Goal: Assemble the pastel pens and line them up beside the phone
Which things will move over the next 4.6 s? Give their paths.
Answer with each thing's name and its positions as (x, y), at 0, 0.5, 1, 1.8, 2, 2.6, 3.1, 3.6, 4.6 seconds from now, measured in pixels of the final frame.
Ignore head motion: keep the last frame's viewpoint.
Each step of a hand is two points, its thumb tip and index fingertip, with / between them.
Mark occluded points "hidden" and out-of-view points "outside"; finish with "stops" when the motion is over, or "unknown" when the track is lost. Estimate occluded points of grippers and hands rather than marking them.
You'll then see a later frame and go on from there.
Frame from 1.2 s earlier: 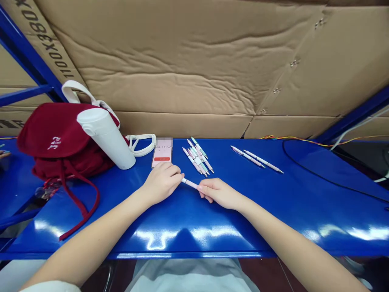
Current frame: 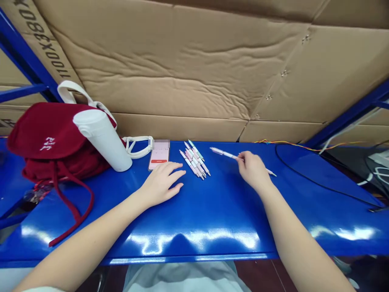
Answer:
pastel pink pen: (228, 154) (186, 186) (187, 186) (185, 187) (186, 187) (184, 184) (180, 179) (179, 179) (180, 183)
left hand: (181, 183)/(185, 174) (183, 186)/(184, 182) (181, 187)/(183, 186) (180, 188)/(182, 186) (180, 187)/(183, 187) (179, 185)/(181, 185) (175, 182)/(179, 180) (177, 182)/(180, 179) (177, 184)/(179, 182)
right hand: (237, 159)/(236, 160) (197, 187)/(192, 186) (194, 187)/(197, 189) (195, 187)/(193, 190) (194, 190)/(194, 188) (201, 186)/(198, 185) (208, 178)/(204, 180) (206, 176)/(200, 174) (206, 181)/(205, 182)

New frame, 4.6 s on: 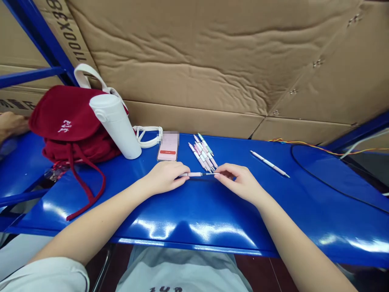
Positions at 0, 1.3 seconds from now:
pastel pink pen: (193, 174) (196, 183)
left hand: (187, 176)/(189, 175) (195, 184)/(193, 184)
right hand: (217, 175)/(215, 176) (201, 185)/(201, 187)

